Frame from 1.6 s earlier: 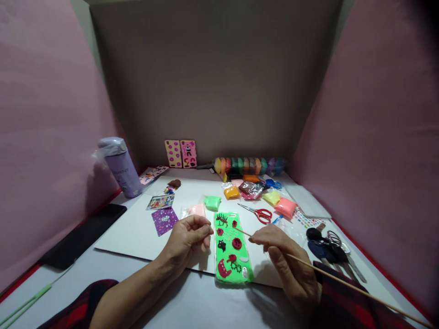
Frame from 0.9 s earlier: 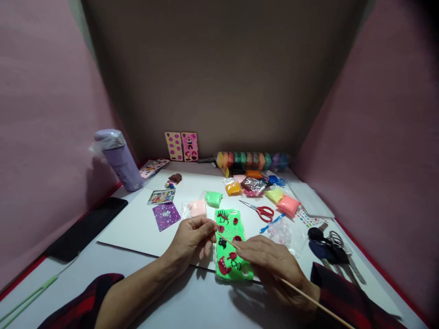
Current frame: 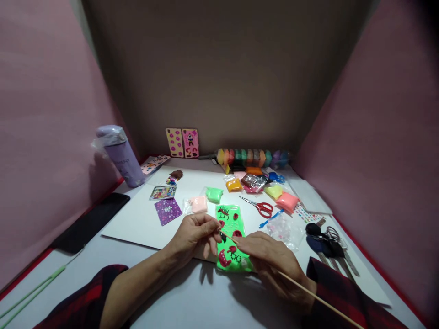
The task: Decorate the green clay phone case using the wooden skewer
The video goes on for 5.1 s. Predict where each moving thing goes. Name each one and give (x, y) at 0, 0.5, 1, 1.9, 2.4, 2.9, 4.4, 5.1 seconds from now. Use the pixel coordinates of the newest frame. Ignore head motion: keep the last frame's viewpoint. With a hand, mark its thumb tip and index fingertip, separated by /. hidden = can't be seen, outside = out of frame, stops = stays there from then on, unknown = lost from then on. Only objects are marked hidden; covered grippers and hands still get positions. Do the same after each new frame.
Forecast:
long wooden skewer: (288, 277) (295, 279) (293, 281) (291, 278) (287, 280) (284, 282) (276, 281) (280, 278)
left hand: (220, 222)/(219, 230) (217, 219)/(224, 223) (225, 235)/(223, 230) (219, 223)/(220, 222) (218, 222)/(222, 226) (219, 220)/(224, 221) (217, 219)/(221, 221) (218, 220)/(221, 218)

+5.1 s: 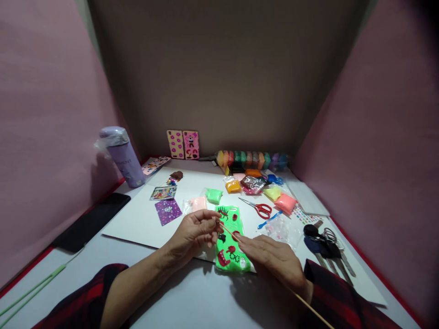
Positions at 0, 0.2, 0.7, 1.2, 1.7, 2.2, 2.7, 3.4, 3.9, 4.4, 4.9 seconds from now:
left hand: (218, 220)/(221, 218) (220, 222)/(222, 220) (216, 217)/(219, 216) (215, 215)/(217, 222) (220, 222)/(219, 221) (212, 213)/(217, 215) (216, 216)/(218, 219) (216, 214)/(215, 221) (214, 214)/(218, 215) (217, 218)/(215, 219) (216, 217)/(212, 222)

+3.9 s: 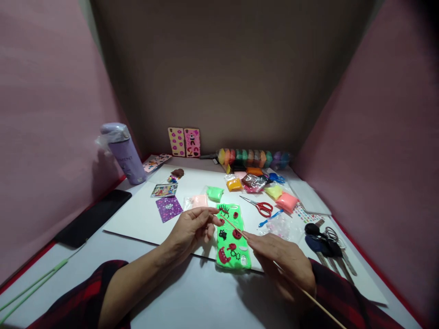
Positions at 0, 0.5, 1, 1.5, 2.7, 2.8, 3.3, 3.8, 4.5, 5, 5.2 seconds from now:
long wooden skewer: (283, 271) (285, 273) (284, 275) (282, 274) (282, 273) (282, 273) (280, 273) (277, 273) (278, 273) (276, 272) (274, 271)
left hand: (215, 211)/(219, 213) (218, 215)/(216, 217) (217, 214)/(213, 220) (216, 213)/(215, 215) (217, 214)/(218, 219) (216, 212)/(218, 219) (217, 215)/(218, 214) (216, 213)/(220, 216) (217, 215)/(218, 217) (218, 218)/(219, 219) (218, 219)/(219, 220)
right hand: (258, 254)/(245, 243) (260, 253)/(246, 243) (258, 255)/(243, 245) (258, 255)/(243, 245) (256, 256)/(241, 246) (255, 257)/(241, 246) (257, 257)/(242, 246) (256, 262)/(240, 247) (255, 258)/(240, 248) (255, 263)/(238, 246) (254, 261)/(237, 247)

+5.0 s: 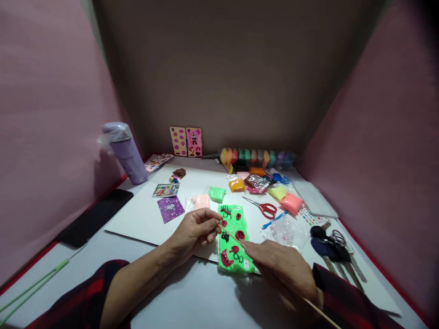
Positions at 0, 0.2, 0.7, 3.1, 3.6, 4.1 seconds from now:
long wooden skewer: (281, 278) (279, 277) (279, 273) (276, 265) (291, 278) (282, 275)
left hand: (220, 219)/(221, 220) (220, 220)/(222, 221) (221, 218)/(224, 218) (105, 198)/(106, 188) (166, 210)/(170, 195) (207, 231)/(204, 238)
right hand: (259, 268)/(241, 249) (258, 265)/(241, 250) (259, 263)/(240, 246) (264, 255)/(246, 243) (265, 255)/(249, 245) (265, 266)/(250, 251)

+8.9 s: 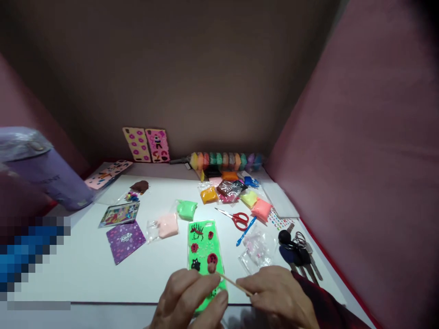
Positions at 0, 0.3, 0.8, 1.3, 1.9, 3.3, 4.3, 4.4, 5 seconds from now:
long wooden skewer: (257, 298) (255, 320) outside (319, 313) (317, 321) (277, 289) outside outside outside
right hand: (264, 311)/(246, 297) (250, 322)/(237, 299) outside/(250, 323) (274, 296)/(253, 305) (266, 308)/(243, 305) (265, 281)/(245, 281) (261, 291)/(234, 284) (259, 303)/(233, 291) outside/(222, 309)

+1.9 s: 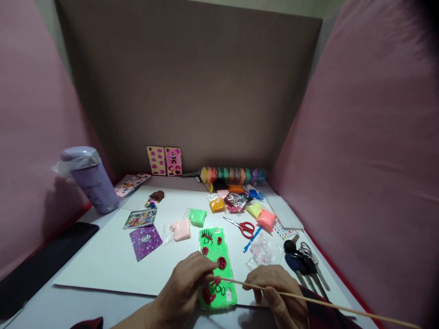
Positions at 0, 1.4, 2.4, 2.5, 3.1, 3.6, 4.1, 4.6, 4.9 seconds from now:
long wooden skewer: (312, 301) (280, 282) (324, 303) (298, 304) (271, 311) (267, 313) (257, 310) (265, 313) (264, 311)
left hand: (212, 279)/(221, 273) (202, 204)/(200, 205) (206, 252)/(208, 256) (207, 254)/(210, 257) (210, 256)/(216, 254) (209, 252)/(214, 251) (210, 253)/(214, 257) (211, 254)/(212, 258) (208, 252)/(205, 256)
right hand: (269, 291)/(250, 291) (269, 273)/(252, 276) (264, 273)/(242, 268) (261, 280)/(241, 273) (253, 307)/(232, 288) (251, 310)/(231, 289) (244, 314)/(230, 290) (252, 317)/(232, 289) (254, 319)/(234, 288)

